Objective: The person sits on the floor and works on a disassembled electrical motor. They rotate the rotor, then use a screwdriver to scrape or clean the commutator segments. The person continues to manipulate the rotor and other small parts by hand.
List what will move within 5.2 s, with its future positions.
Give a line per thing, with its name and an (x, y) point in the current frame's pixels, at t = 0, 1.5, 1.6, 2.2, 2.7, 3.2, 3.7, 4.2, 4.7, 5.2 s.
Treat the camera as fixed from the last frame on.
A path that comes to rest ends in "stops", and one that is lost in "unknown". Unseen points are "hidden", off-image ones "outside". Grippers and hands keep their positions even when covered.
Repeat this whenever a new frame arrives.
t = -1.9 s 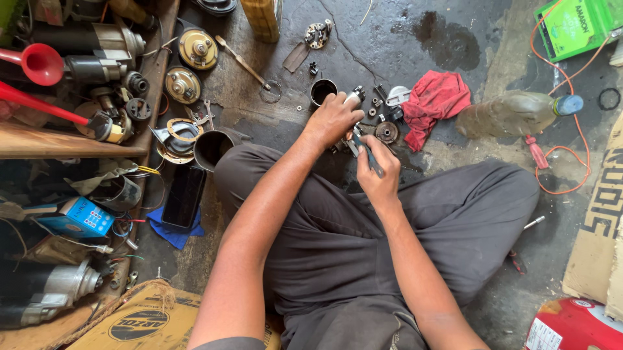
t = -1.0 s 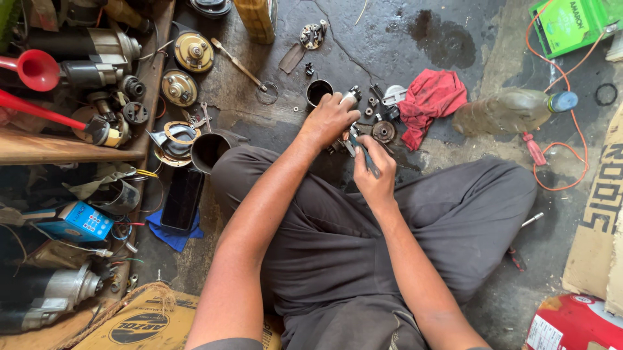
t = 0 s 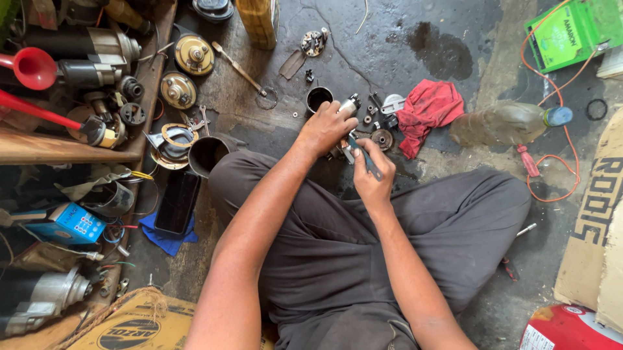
flat blue-grey scraping blade: (366, 158) (371, 163) (371, 163) (371, 162) (369, 158) (381, 159) (370, 161) (365, 165) (365, 164) (367, 160)

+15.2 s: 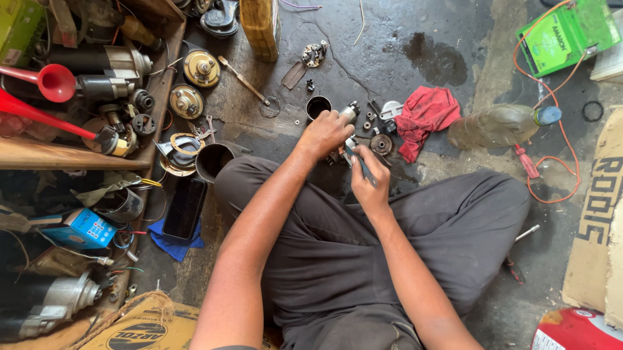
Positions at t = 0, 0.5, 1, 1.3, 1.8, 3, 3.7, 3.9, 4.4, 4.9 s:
flat blue-grey scraping blade: (361, 166) (370, 165) (366, 166) (366, 167) (365, 161) (372, 162) (374, 161) (375, 162) (371, 165) (368, 165)

